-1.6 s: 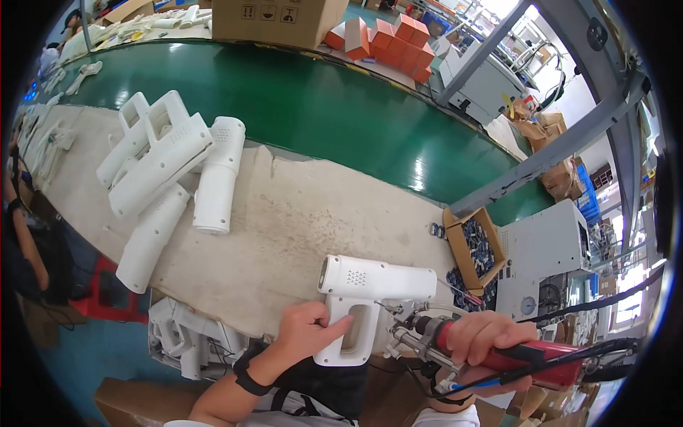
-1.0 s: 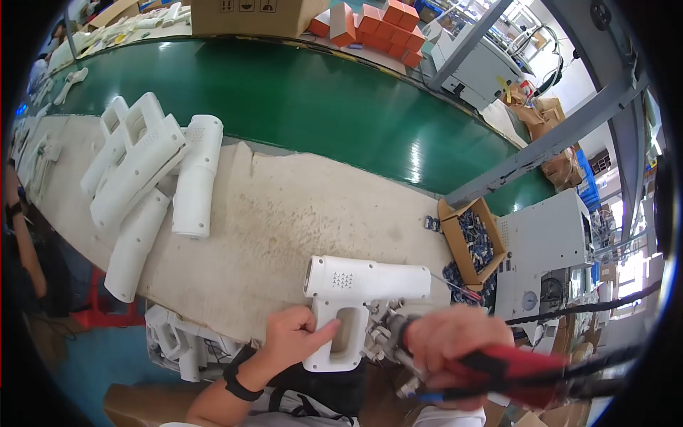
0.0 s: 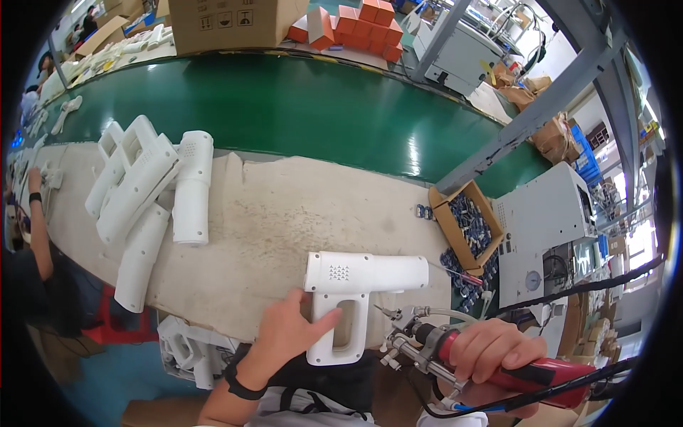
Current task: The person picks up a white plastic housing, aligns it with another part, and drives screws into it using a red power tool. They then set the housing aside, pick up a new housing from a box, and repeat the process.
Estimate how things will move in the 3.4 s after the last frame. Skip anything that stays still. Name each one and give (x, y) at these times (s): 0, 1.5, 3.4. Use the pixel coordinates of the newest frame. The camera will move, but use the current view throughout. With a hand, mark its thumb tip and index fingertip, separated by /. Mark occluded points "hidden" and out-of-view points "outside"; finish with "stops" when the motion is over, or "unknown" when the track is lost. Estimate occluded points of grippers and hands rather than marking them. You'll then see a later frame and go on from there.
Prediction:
red power screwdriver: (507, 368) outside (588, 395)
white vented housing cover: (352, 286) (336, 328) (335, 281)
left hand: (332, 313)/(306, 314) (330, 369)/(323, 345) (366, 310)/(373, 297)

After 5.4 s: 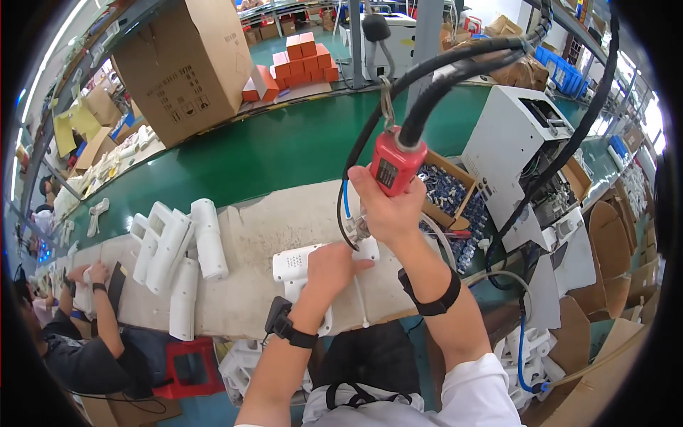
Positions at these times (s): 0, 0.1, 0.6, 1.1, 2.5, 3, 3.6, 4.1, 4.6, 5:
red power screwdriver: (392, 176) (401, 183) (444, 202) (409, 218) (427, 214) (449, 236) (430, 259) (442, 271) (422, 236) (329, 196)
white vented housing cover: (307, 265) (306, 266) (305, 267) (303, 266) (319, 266) (313, 273) (304, 276) (300, 278) (302, 275) (304, 282)
left hand: (369, 264)/(347, 256) (371, 266)/(349, 256) (356, 251)/(352, 244) (351, 258)/(340, 254) (348, 270)/(342, 281) (373, 277)/(367, 262) (350, 283)/(349, 271) (342, 281)/(346, 268) (345, 282)/(344, 275) (315, 288)/(304, 271)
right hand: (350, 172)/(362, 174) (361, 176)/(373, 181) (391, 192)/(403, 186) (367, 221)/(385, 196) (388, 208)/(400, 205) (384, 232)/(394, 223) (336, 271)/(355, 248) (338, 291)/(358, 249) (312, 237)/(321, 234) (262, 198)/(286, 200)

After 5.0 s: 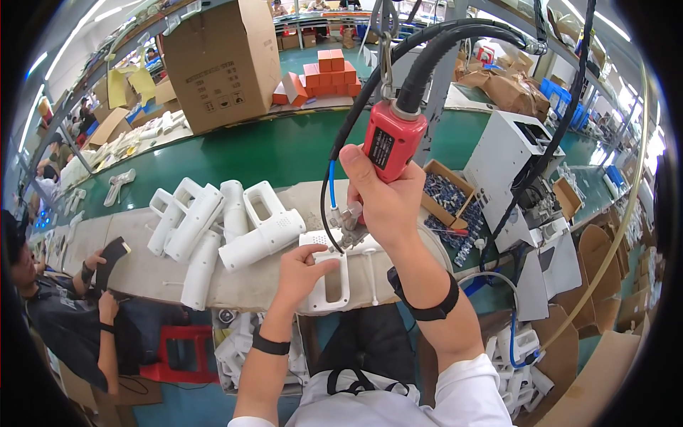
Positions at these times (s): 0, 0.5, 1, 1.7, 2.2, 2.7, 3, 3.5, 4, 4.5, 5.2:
red power screwdriver: (384, 158) (367, 161) (359, 162) (366, 161) stops
white vented housing cover: (329, 254) (330, 253) (329, 254) (341, 248) (341, 248) (341, 248) (341, 248) (338, 248) (325, 272) (257, 281) (253, 306)
left hand: (336, 262)/(326, 249) (340, 261)/(333, 255) (330, 265)/(326, 262) (348, 303)/(359, 296) (388, 337)/(406, 324) (277, 296)/(281, 289) (269, 288)/(274, 280) (348, 260)/(342, 232) (330, 280)/(330, 254) (255, 295)/(248, 254) (260, 320)/(248, 282)
right hand: (346, 150)/(352, 161) (325, 157)/(331, 170) (394, 149)/(335, 154) (356, 290)/(327, 296) (410, 292)/(397, 292) (575, 162)/(566, 151) (577, 121)/(572, 125) (439, 299)/(438, 286) (366, 280)/(376, 248) (369, 273)/(379, 245) (334, 264)/(333, 248)

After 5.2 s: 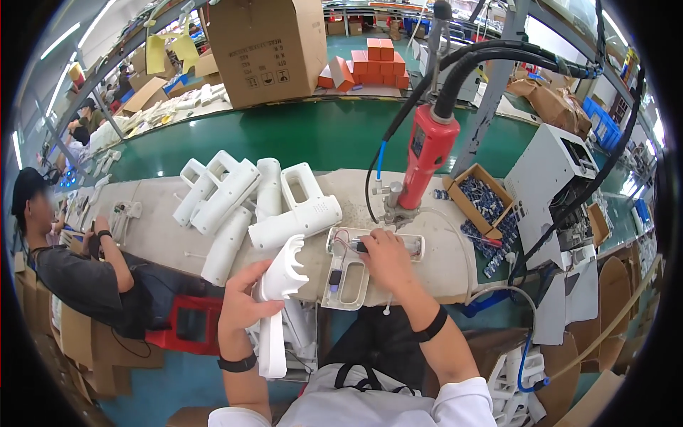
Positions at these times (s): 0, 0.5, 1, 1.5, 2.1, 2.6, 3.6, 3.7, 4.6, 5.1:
red power screwdriver: (425, 158) (425, 158) (425, 158) (425, 158) (487, 166) (528, 199) (398, 142) (398, 142) (408, 139) (539, 186)
white vented housing cover: (277, 290) (273, 295) (271, 297) (272, 295) (328, 261) (375, 247) (283, 275) (281, 277) (284, 280) (371, 252)
left hand: (282, 305)/(275, 264) (278, 310)/(273, 270) (277, 312)/(271, 271) (277, 313)/(274, 272) (319, 275)/(315, 236) (367, 259)/(375, 226) (285, 289)/(272, 252) (284, 291)/(271, 254) (286, 294)/(274, 257) (370, 265)/(378, 233)
right hand: (365, 256)/(366, 240) (373, 251)/(368, 230) (372, 251)/(368, 236) (373, 268)/(375, 249) (451, 170)/(466, 152) (495, 189)/(501, 183) (402, 269)/(397, 255) (406, 271)/(396, 256) (407, 158)/(440, 136) (505, 186)/(521, 166)

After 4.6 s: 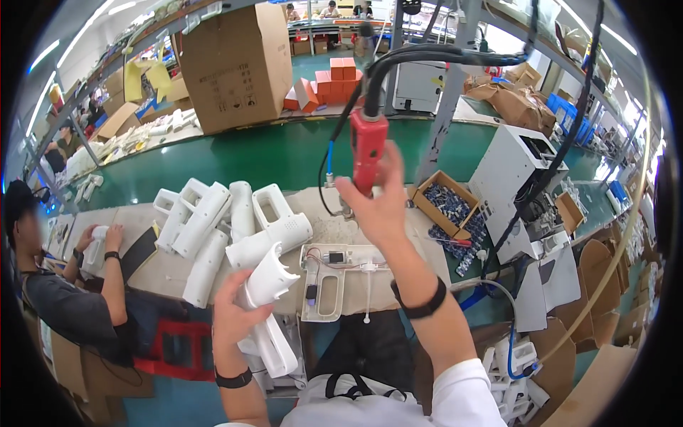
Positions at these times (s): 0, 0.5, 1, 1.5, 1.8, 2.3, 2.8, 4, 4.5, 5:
red power screwdriver: (367, 155) (494, 184) (485, 190) (478, 191) (478, 190) (452, 180) (428, 173) (446, 182) (391, 161) (412, 169)
white vented housing cover: (265, 295) (342, 264) (348, 261) (346, 263) (343, 275) (329, 265) (331, 264) (344, 263) (358, 264) (361, 260)
left hand: (268, 309)/(253, 274) (345, 276)/(350, 246) (343, 270)/(346, 242) (344, 271)/(346, 242) (369, 271)/(369, 240) (386, 273)/(376, 243) (382, 277)/(374, 252) (348, 283)/(337, 244) (367, 284)/(347, 243) (374, 276)/(354, 244)
right hand: (369, 172)/(398, 150) (463, 189)/(477, 168) (464, 196)/(473, 177) (458, 201)/(471, 180) (457, 201)/(469, 180) (423, 176)/(431, 170) (397, 170)/(400, 173) (404, 174)/(408, 182) (363, 158)/(367, 166) (379, 164)/(382, 169)

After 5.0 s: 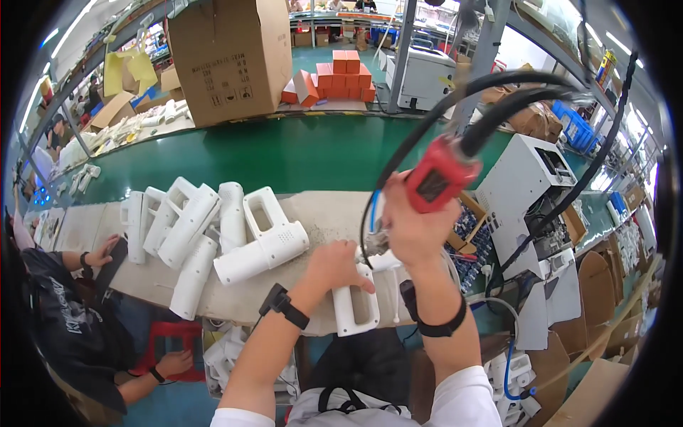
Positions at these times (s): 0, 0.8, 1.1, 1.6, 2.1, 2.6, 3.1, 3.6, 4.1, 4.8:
red power screwdriver: (429, 190) (429, 188) (404, 170) (393, 154) (369, 165) (343, 173) (373, 194) (397, 200) (413, 179) (407, 173)
left hand: (372, 291)/(351, 254) (355, 288)/(326, 247) (357, 285)/(326, 249) (356, 284)/(326, 249) (358, 284)/(326, 251) (357, 285)/(327, 253) (357, 285)/(325, 252) (361, 280)/(327, 245) (352, 317)/(324, 289) (315, 351)/(303, 338)
right hand: (387, 178)/(390, 184) (383, 179)/(386, 180) (363, 159)/(368, 165) (353, 139)/(358, 146) (330, 160)/(338, 167) (313, 174)/(321, 179) (334, 190)/(339, 191) (374, 180)/(375, 180) (398, 161)/(410, 150) (435, 215)/(455, 188)

